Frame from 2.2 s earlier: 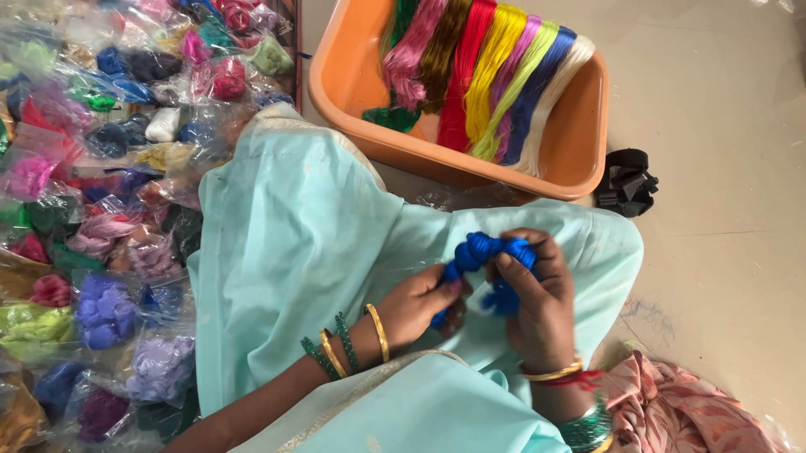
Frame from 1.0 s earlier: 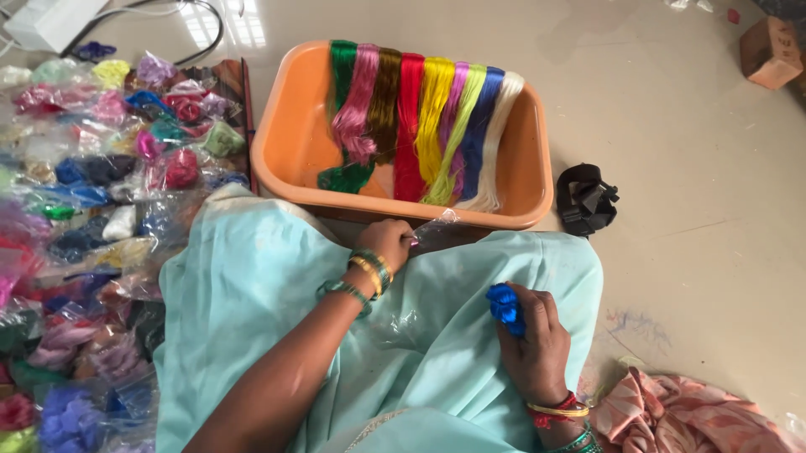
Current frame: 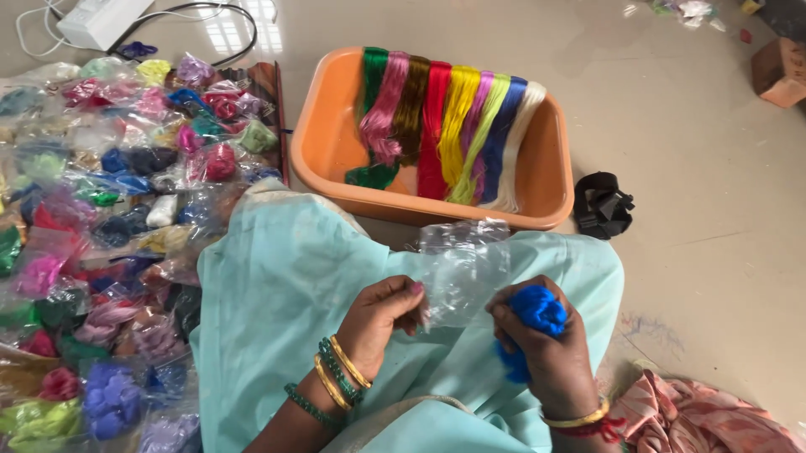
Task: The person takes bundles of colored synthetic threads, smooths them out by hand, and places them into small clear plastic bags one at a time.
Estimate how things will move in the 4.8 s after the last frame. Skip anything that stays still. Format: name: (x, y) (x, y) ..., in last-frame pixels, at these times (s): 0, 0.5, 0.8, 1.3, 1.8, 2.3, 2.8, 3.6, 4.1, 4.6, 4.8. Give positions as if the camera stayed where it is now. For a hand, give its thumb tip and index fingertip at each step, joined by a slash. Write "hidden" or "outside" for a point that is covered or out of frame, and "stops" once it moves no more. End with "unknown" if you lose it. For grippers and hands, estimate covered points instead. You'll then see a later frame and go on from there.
blue thread bundle: (534, 317) (530, 322) (547, 298) (511, 310) (488, 312) (479, 310) (469, 319) (464, 299) (461, 321) (458, 324) (456, 326)
small clear plastic bag: (461, 269) (458, 286) (448, 287) (450, 286) (445, 282) (443, 271) (437, 267) (439, 266) (439, 269) (446, 265) (448, 273)
left hand: (419, 290)/(424, 303) (438, 292)/(443, 296) (444, 291)/(422, 295) (442, 305)/(425, 302) (433, 319)/(447, 311) (448, 326)/(462, 290) (453, 321)/(471, 283) (460, 325)/(475, 274) (442, 329)/(468, 298) (438, 324)/(473, 296) (431, 331)/(485, 318)
right hand: (497, 309)/(505, 302) (515, 339)/(510, 314) (526, 301)/(538, 277) (485, 313)/(487, 314) (475, 327)/(477, 313) (488, 329)/(494, 296) (475, 329)/(467, 297) (485, 319)/(490, 301) (460, 356)/(466, 351) (476, 369)/(457, 333) (462, 365)/(451, 354)

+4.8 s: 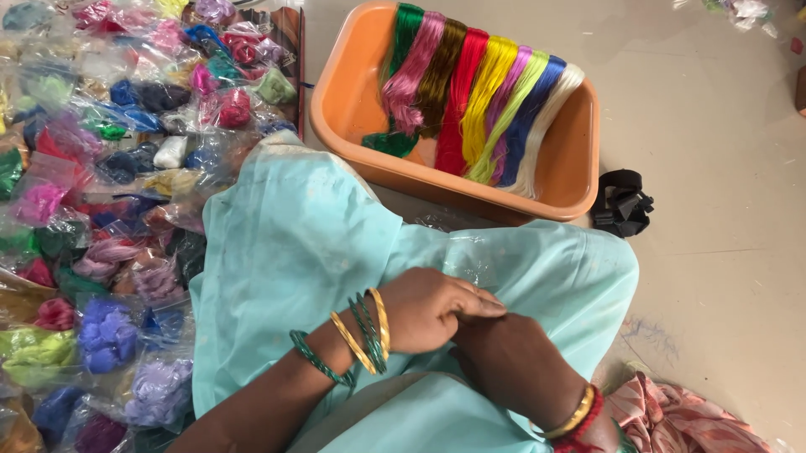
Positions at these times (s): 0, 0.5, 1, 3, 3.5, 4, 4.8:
blue thread bundle: (471, 313) (470, 318) (479, 331) hidden hidden hidden hidden
small clear plastic bag: (466, 258) (470, 305) (476, 320) hidden hidden hidden hidden
left hand: (443, 314)/(500, 309) (476, 355)/(487, 295) (454, 350)/(460, 337) unknown
right hand: (468, 352)/(458, 339) (493, 336)/(494, 315) (505, 359)/(505, 332) (558, 282)/(573, 254) (559, 282)/(572, 254) (563, 263)/(568, 244) (453, 96)/(453, 80)

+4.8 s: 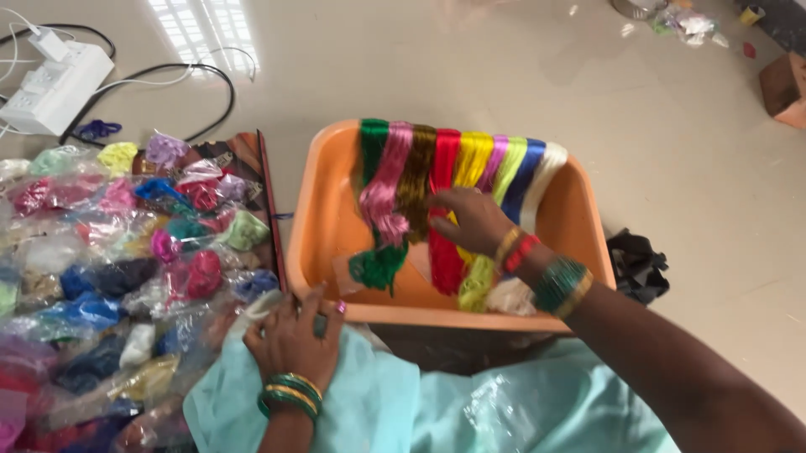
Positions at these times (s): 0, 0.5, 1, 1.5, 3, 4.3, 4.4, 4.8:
green thread bundle: (371, 164) (376, 169) (356, 158) (439, 339) outside outside outside outside
left hand: (338, 309)/(317, 287) (344, 310)/(321, 288) (341, 304)/(317, 283) (358, 346)/(315, 299) outside outside outside outside
right hand: (433, 223)/(430, 204) (359, 114)/(375, 119) (357, 96)/(345, 84) (500, 306)/(443, 270) outside outside/(689, 414) outside/(583, 451) outside

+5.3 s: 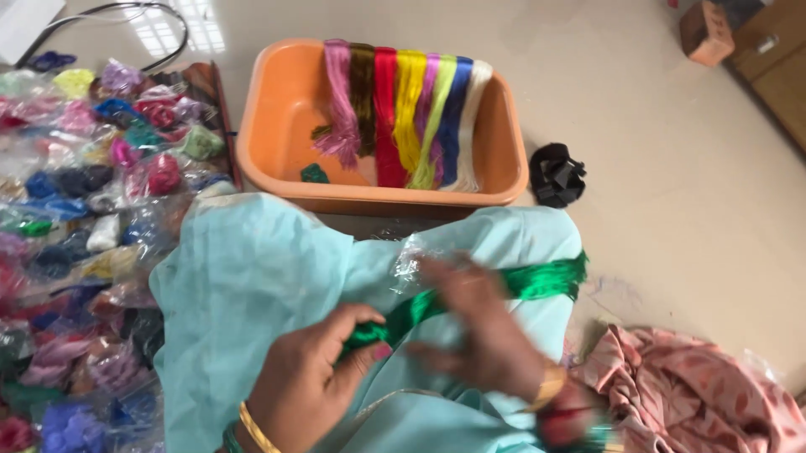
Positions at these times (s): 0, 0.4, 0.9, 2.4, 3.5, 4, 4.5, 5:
green thread bundle: (485, 284) (425, 291) (492, 306) (459, 319) (506, 289) (458, 301) (418, 301) (450, 310)
left hand: (376, 347)/(370, 318) (279, 330)/(276, 303) (387, 365)/(379, 330) (375, 337)/(362, 313) (402, 352)/(391, 319) (319, 332)/(305, 306) (303, 346)/(290, 314) (361, 352)/(353, 324)
right hand: (426, 345)/(423, 255) (581, 257)/(579, 235) (411, 382)/(398, 289) (555, 325)/(549, 259) (435, 357)/(399, 281) (613, 277)/(609, 243) (504, 291)/(470, 261) (469, 319)/(483, 237)

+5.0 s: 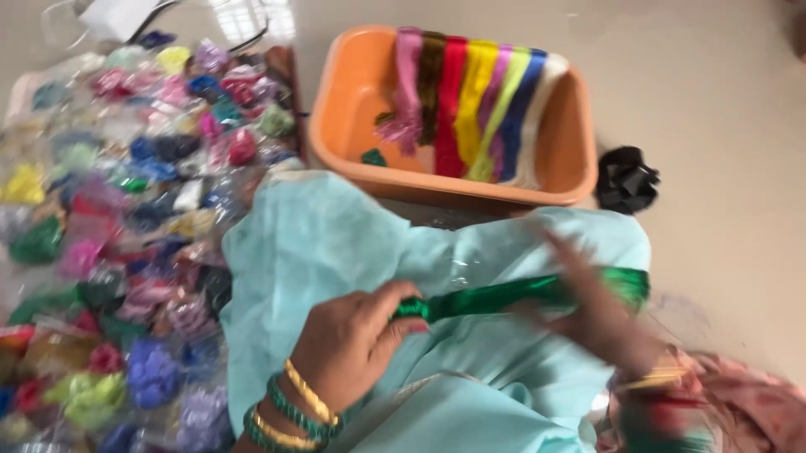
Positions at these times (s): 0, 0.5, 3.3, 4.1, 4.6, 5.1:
green thread bundle: (510, 297) (483, 296) (529, 283) (515, 296) (502, 282) (508, 300)
left hand: (419, 326)/(414, 299) (329, 301)/(323, 275) (425, 344)/(424, 310) (408, 304)/(400, 282) (397, 301)/(379, 279) (437, 314)/(414, 290)
right hand: (522, 311)/(546, 232) (666, 302)/(641, 281) (467, 452)/(463, 333) (633, 281)/(633, 231) (639, 277)/(614, 248) (485, 327)/(482, 239)

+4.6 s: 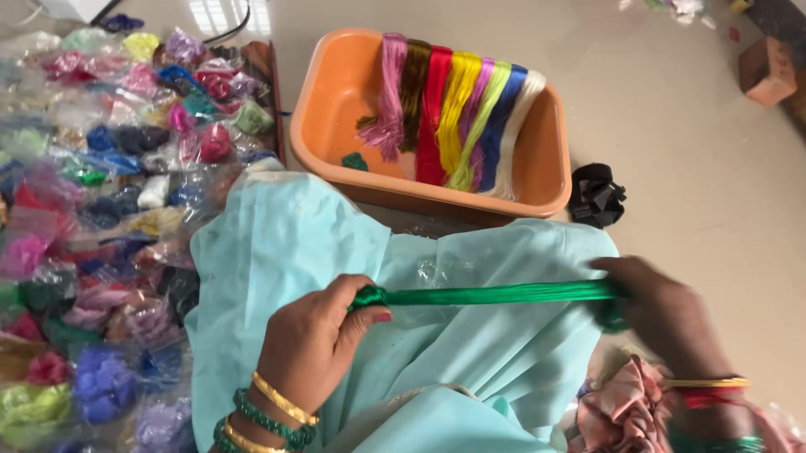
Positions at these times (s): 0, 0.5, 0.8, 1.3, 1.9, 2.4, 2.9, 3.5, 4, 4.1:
green thread bundle: (491, 294) (502, 313) (468, 292) (493, 309) (501, 310) (492, 331) (475, 321) (472, 291) (500, 301) (528, 297)
small clear plastic bag: (435, 269) (435, 269) (435, 269) (435, 269) (435, 269) (418, 288) (421, 227) (428, 232) stops
left hand: (390, 312)/(372, 290) (431, 326)/(408, 302) (381, 320)/(361, 299) (408, 324)/(383, 303) (355, 326)/(339, 301) (403, 386)/(392, 352) (393, 374)/(379, 345) (366, 316)/(351, 288) (408, 332)/(396, 303) (421, 345)/(412, 313)
right hand: (618, 291)/(595, 263) (476, 340)/(477, 252) (569, 296)/(540, 260) (558, 321)/(561, 250) (654, 316)/(655, 276) (430, 307)/(412, 262) (431, 225)/(419, 195) (585, 299)/(561, 278) (534, 329)/(546, 251) (470, 353)/(473, 266)

